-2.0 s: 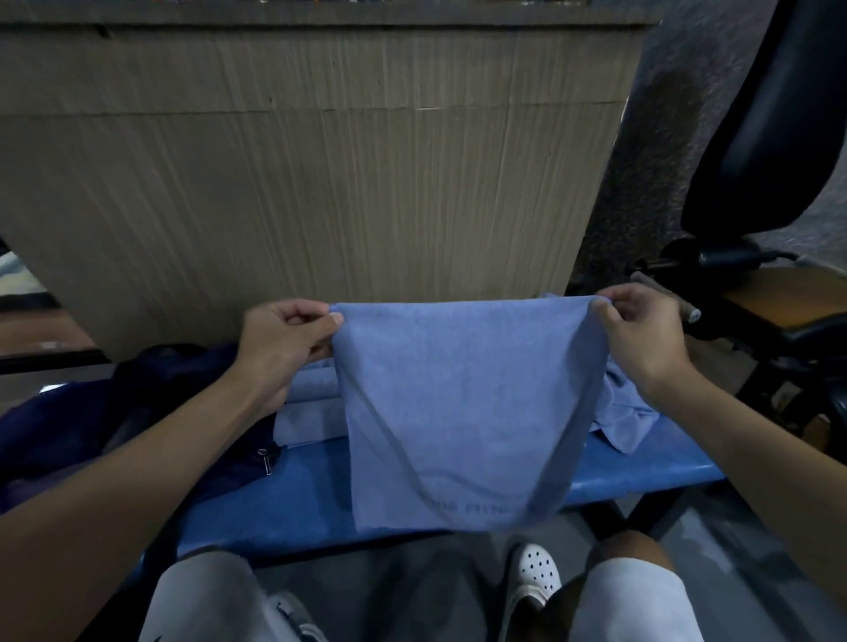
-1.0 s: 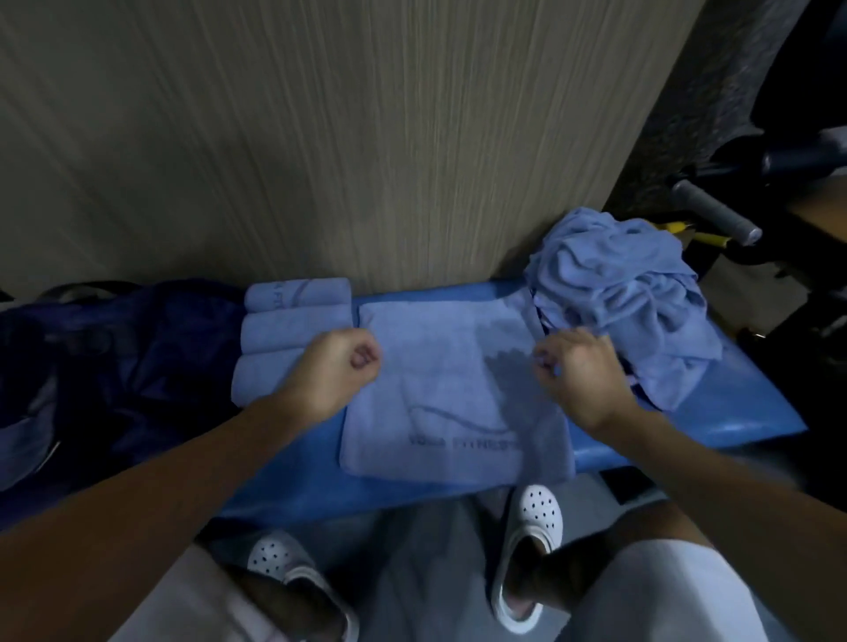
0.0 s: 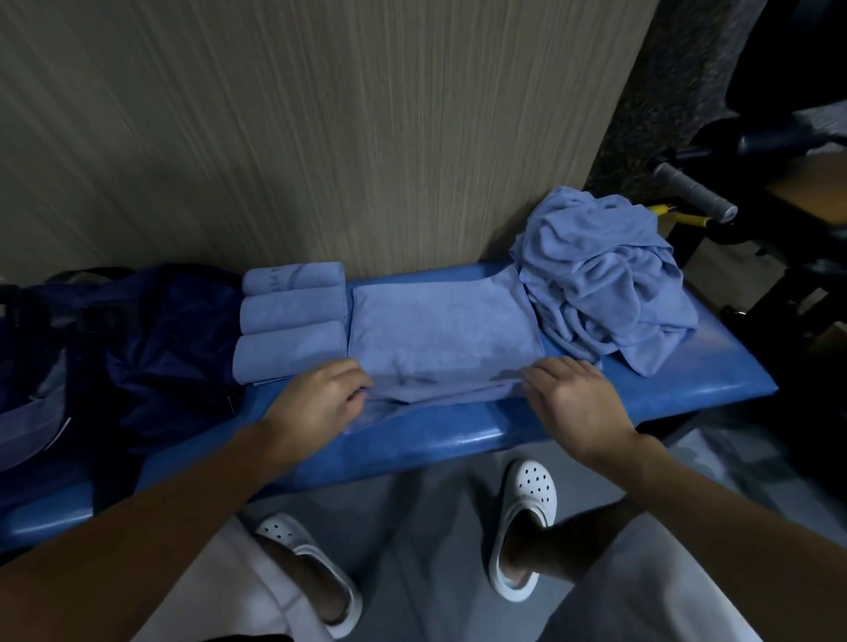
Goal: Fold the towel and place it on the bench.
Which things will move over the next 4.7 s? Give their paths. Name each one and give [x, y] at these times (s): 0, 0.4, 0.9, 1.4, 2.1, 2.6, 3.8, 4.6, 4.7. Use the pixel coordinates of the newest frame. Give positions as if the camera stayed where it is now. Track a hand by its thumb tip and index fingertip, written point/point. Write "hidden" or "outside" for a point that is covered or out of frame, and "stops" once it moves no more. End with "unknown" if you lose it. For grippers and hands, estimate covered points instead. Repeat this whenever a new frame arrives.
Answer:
blue Yoga Fitness towel: [445, 344] [446, 355] [445, 359] [445, 358] [445, 357] [447, 358] [448, 359] [433, 313] [434, 322]
left hand: [360, 392]/[362, 396] [357, 380]/[357, 384] [356, 411]/[352, 418] [359, 427]/[354, 433] [349, 432]/[356, 435] [355, 421]/[330, 449] [361, 427]/[347, 428] [275, 256]/[270, 254] [261, 226]/[250, 225]
right hand: [535, 385]/[532, 387] [549, 359]/[548, 363] [554, 418]/[554, 422] [558, 437]/[552, 432] [565, 445]/[557, 429] [553, 416]/[566, 434] [546, 415]/[554, 414] [588, 268]/[592, 274] [599, 238]/[603, 244]

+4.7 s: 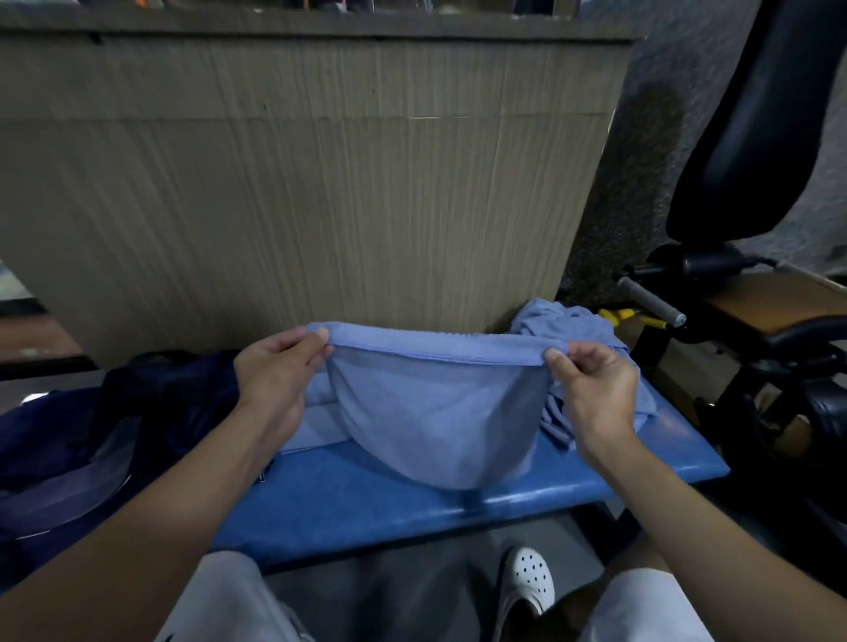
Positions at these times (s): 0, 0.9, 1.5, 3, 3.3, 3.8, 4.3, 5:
blue Yoga Fitness towel: [439, 401] [430, 388] [429, 371] [438, 432] [443, 434] [462, 452] [442, 440] [445, 452]
left hand: [323, 330]/[313, 328] [313, 324]/[305, 318] [317, 319]/[294, 313] [312, 338]/[333, 339] [335, 349]/[328, 378] [327, 371]/[346, 368] [342, 363]/[359, 361] [374, 391]/[379, 396]
right hand: [553, 345]/[557, 348] [552, 314]/[556, 303] [554, 324]/[558, 316] [579, 353]/[576, 368] [586, 350]/[584, 371] [602, 346]/[601, 373] [552, 356]/[566, 384] [521, 391]/[526, 395]

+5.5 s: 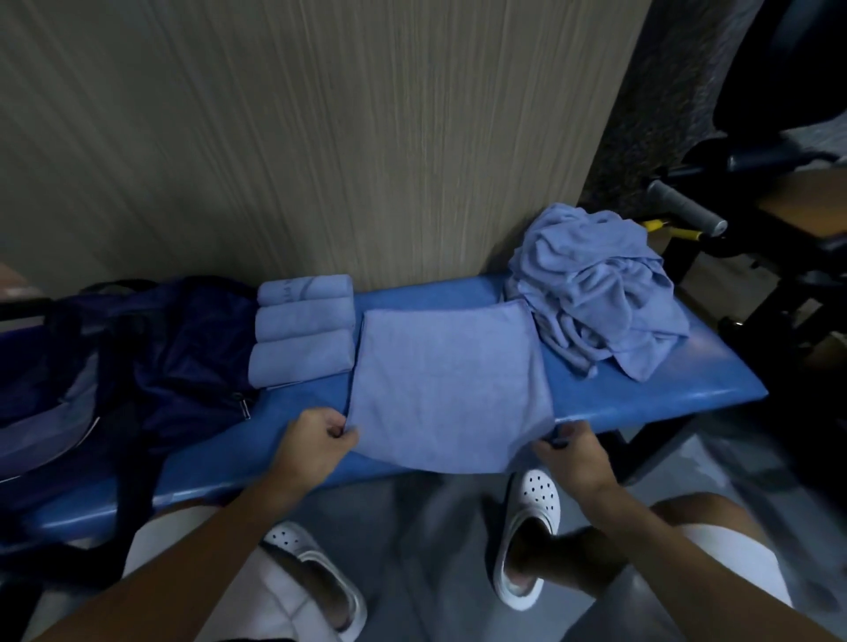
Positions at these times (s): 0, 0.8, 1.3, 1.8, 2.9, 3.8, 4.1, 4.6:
blue Yoga Fitness towel: [450, 387] [453, 404] [460, 405] [461, 383] [454, 374] [450, 373] [463, 369] [462, 371]
left hand: [360, 431]/[338, 444] [344, 443]/[346, 442] [340, 466]/[339, 471] [354, 360]/[333, 377] [402, 363]/[409, 346] [370, 351]/[383, 332] [457, 378]/[461, 344] [491, 384]/[495, 347]
right hand: [535, 446]/[552, 445] [564, 447]/[562, 441] [596, 459]/[589, 451] [566, 357]/[578, 375] [518, 348]/[527, 340] [533, 320]/[531, 320] [493, 353]/[506, 340] [534, 371]/[559, 369]

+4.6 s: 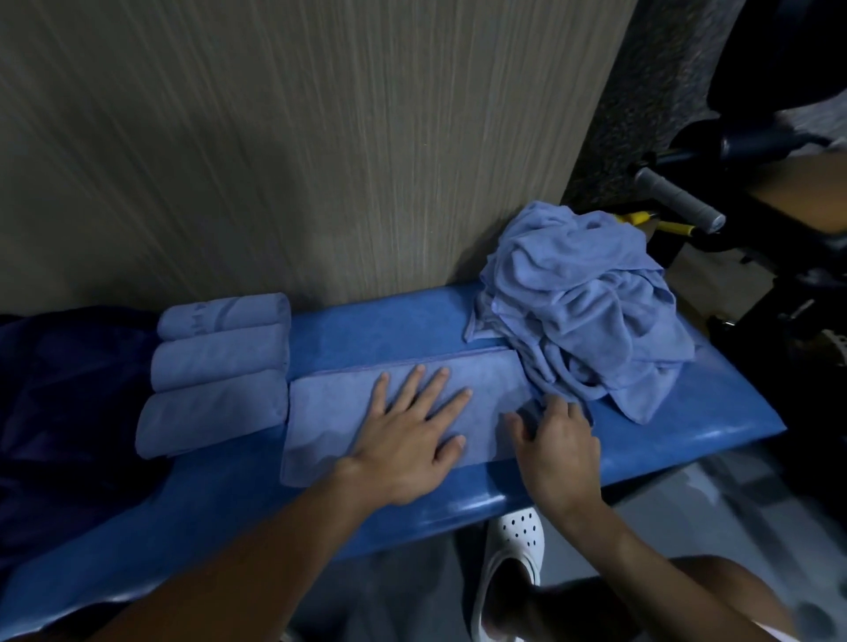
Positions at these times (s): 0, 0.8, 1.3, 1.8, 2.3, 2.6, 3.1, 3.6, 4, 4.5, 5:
blue Yoga Fitness towel: [423, 417] [439, 412] [417, 415] [417, 405] [423, 405] [423, 410] [400, 410] [386, 409] [390, 411] stops
left hand: [460, 437]/[465, 385] [429, 389]/[424, 351] [347, 371]/[341, 367] [345, 369]/[354, 343] [432, 416]/[444, 371] [434, 427]/[448, 380] [432, 385]/[435, 387] [411, 404]/[400, 364] [440, 424]/[432, 384] [422, 428]/[419, 373] [434, 441]/[426, 375]
right hand: [513, 416]/[543, 409] [516, 393]/[516, 372] [508, 344]/[502, 341] [508, 350]/[511, 345] [515, 402]/[538, 408] [515, 403]/[538, 411] [466, 430]/[447, 388] [443, 411]/[461, 376] [480, 418]/[483, 378] [472, 452]/[456, 399] [450, 418]/[479, 387]

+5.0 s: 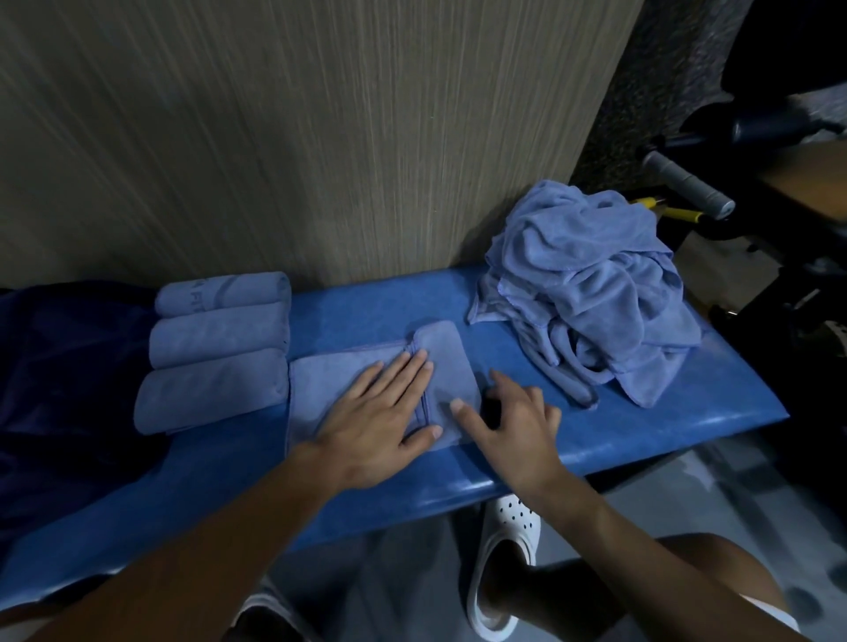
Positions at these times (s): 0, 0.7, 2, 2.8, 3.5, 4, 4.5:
blue Yoga Fitness towel: [397, 390] [420, 380] [384, 392] [373, 407] [361, 425] [377, 418] [336, 442]
left hand: [436, 423]/[428, 357] [446, 425]/[433, 354] [393, 443]/[363, 359] [357, 410]/[381, 344] [342, 436]/[360, 370] [359, 428]/[370, 375] [317, 475]/[323, 405]
right hand: [452, 399]/[481, 370] [452, 403]/[467, 365] [410, 411]/[435, 393] [427, 418]/[403, 380] [391, 452]/[386, 413] [407, 432]/[414, 380] [357, 468]/[368, 403]

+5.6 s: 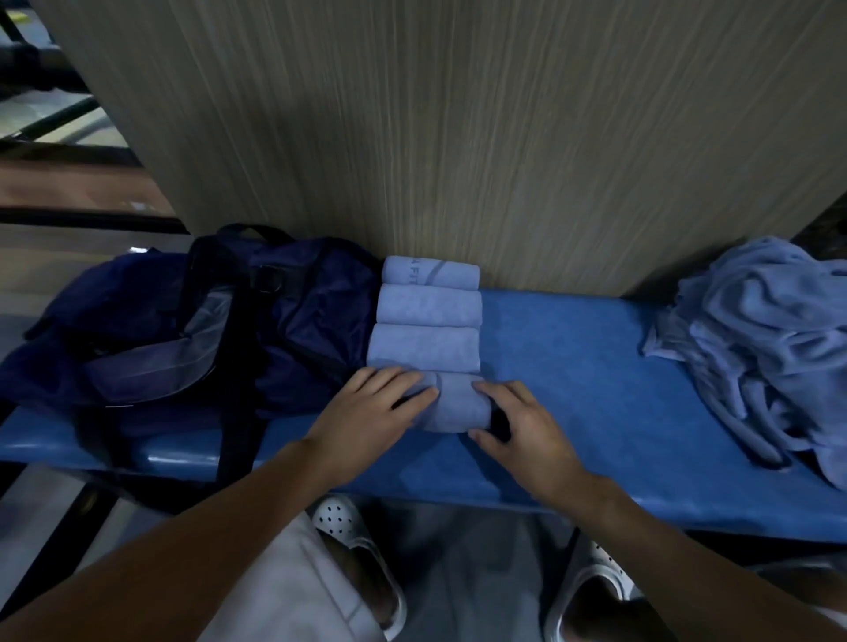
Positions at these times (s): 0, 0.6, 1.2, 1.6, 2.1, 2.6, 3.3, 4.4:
crumpled blue towel: hidden hidden [805, 316] [805, 316] outside [751, 340] [701, 401] [646, 386]
left hand: [403, 425]/[431, 389] [391, 420]/[419, 384] [585, 340]/[586, 317] [764, 309]/[778, 270] [808, 266]/[815, 260] [799, 219]/[807, 219] [726, 306]/[773, 280] [550, 271]/[547, 259]
right hand: [469, 431]/[474, 382] [451, 419]/[461, 377] [663, 350]/[658, 342] [845, 352]/[839, 323] outside outside [752, 306]/[739, 291] [805, 323]/[802, 317]

